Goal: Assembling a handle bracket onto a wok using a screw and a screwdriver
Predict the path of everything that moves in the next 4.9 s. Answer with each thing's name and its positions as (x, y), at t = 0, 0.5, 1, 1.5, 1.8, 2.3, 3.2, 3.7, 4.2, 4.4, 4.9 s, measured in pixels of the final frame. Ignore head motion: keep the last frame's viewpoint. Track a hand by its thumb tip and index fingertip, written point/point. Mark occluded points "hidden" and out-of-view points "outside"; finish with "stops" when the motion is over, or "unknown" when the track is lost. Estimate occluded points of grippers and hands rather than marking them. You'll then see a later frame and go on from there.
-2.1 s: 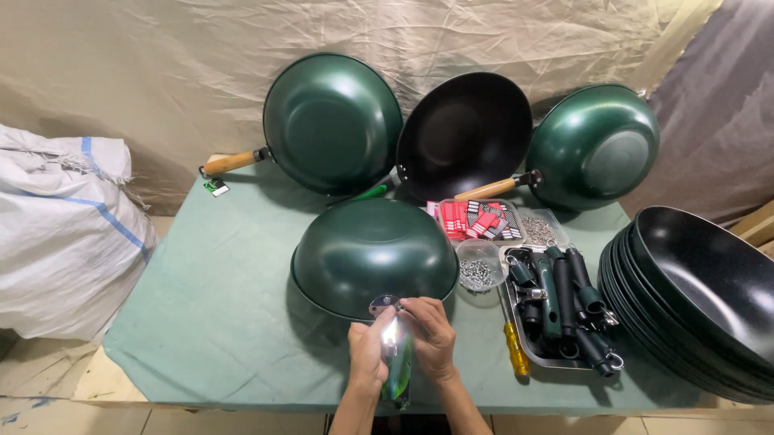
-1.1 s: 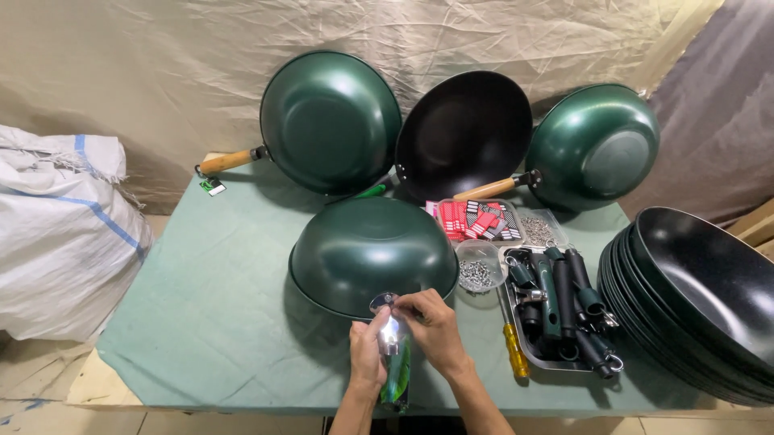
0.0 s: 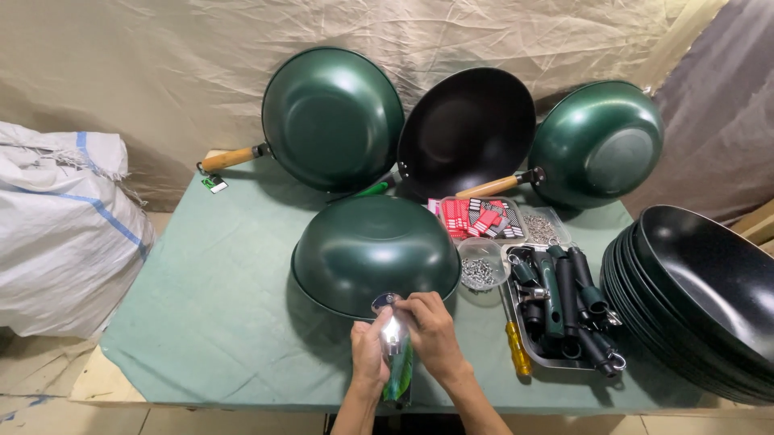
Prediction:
right hand: (398, 311)/(398, 305) (404, 315)/(404, 295) (405, 310)/(409, 302) (406, 310)/(414, 304) (400, 308)/(412, 306) (406, 309)/(413, 295) (407, 308)/(411, 302) stops

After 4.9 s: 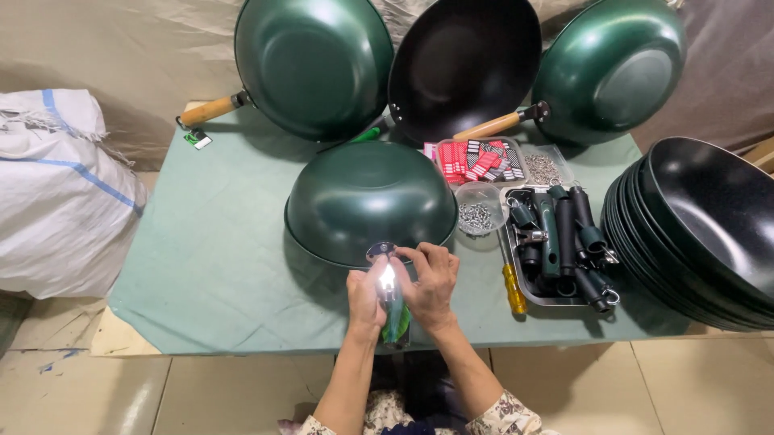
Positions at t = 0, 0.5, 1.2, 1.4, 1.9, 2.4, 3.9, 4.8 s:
shiny metal handle bracket: (385, 267) (386, 268) (385, 278) (384, 284) (387, 294) (385, 278) stops
left hand: (388, 263)/(383, 255) (388, 264)/(383, 256) (386, 269)/(374, 257) (384, 280)/(377, 274) (381, 290)/(369, 302) (364, 300)/(336, 292) (473, 212)/(466, 203) (470, 208)/(460, 198)
right hand: (391, 258)/(399, 252) (394, 257)/(400, 257) (423, 266)/(422, 268) (426, 266)/(426, 265) (430, 269)/(431, 265) (431, 269)/(432, 264) (475, 204)/(474, 209) (472, 204)/(474, 202)

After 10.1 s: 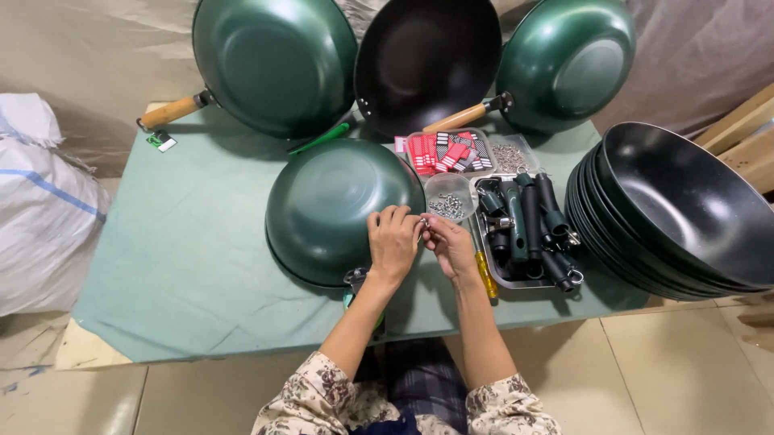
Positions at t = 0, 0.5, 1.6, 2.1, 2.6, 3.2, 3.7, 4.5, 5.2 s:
shiny metal handle bracket: (356, 282) (356, 282) (359, 277) (370, 265) stops
small silver screw: (424, 221) (393, 236) (379, 281) hidden hidden hidden hidden hidden hidden
left hand: (422, 222)/(417, 220) (341, 255)/(332, 241) (343, 269)/(319, 269) (351, 257)/(326, 257) stops
right hand: (430, 220)/(423, 215) (398, 237)/(393, 231) (383, 279)/(379, 284) (375, 274)/(377, 283) (362, 267)/(362, 270) (362, 268)/(356, 264) (383, 266)/(375, 271) (385, 275)/(390, 284) (397, 265)/(394, 258)

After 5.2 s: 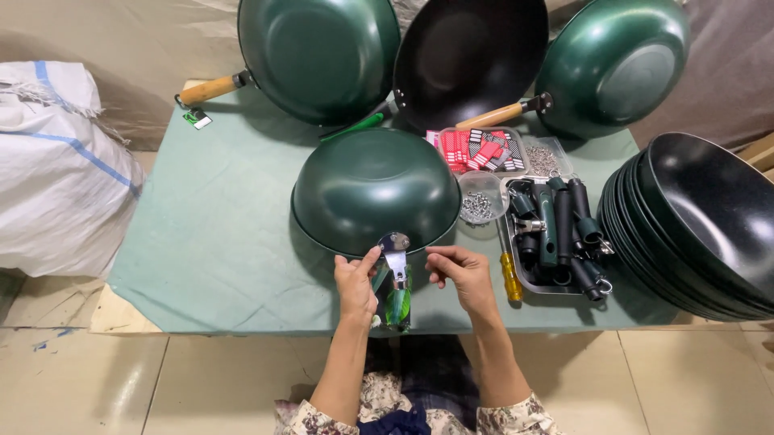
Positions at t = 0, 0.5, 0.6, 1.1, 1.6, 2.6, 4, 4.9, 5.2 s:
right hand: (432, 257)/(428, 250) (387, 248)/(379, 241) (383, 245)/(378, 240) (377, 241)/(382, 242) stops

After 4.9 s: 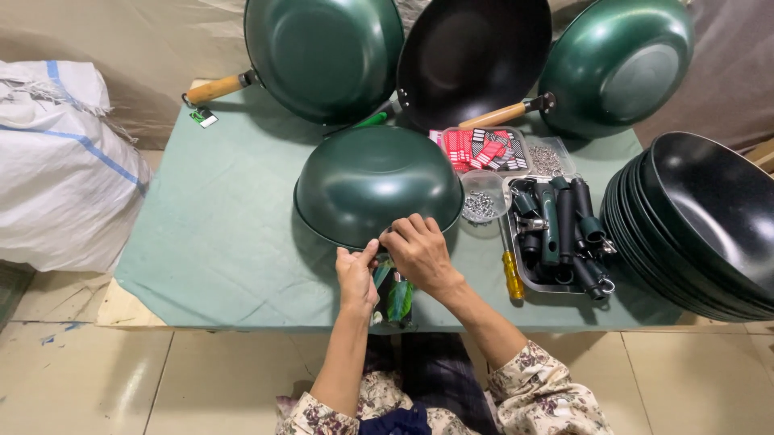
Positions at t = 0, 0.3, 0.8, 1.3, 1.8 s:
left hand: (376, 239)/(357, 239) (375, 243)/(357, 241) (375, 244)/(357, 243) (373, 249)/(355, 247) (369, 258)/(351, 251)
right hand: (383, 236)/(387, 241) (380, 239)/(387, 240) (386, 244)/(388, 241) (435, 264)/(433, 258) (411, 283)/(413, 270)

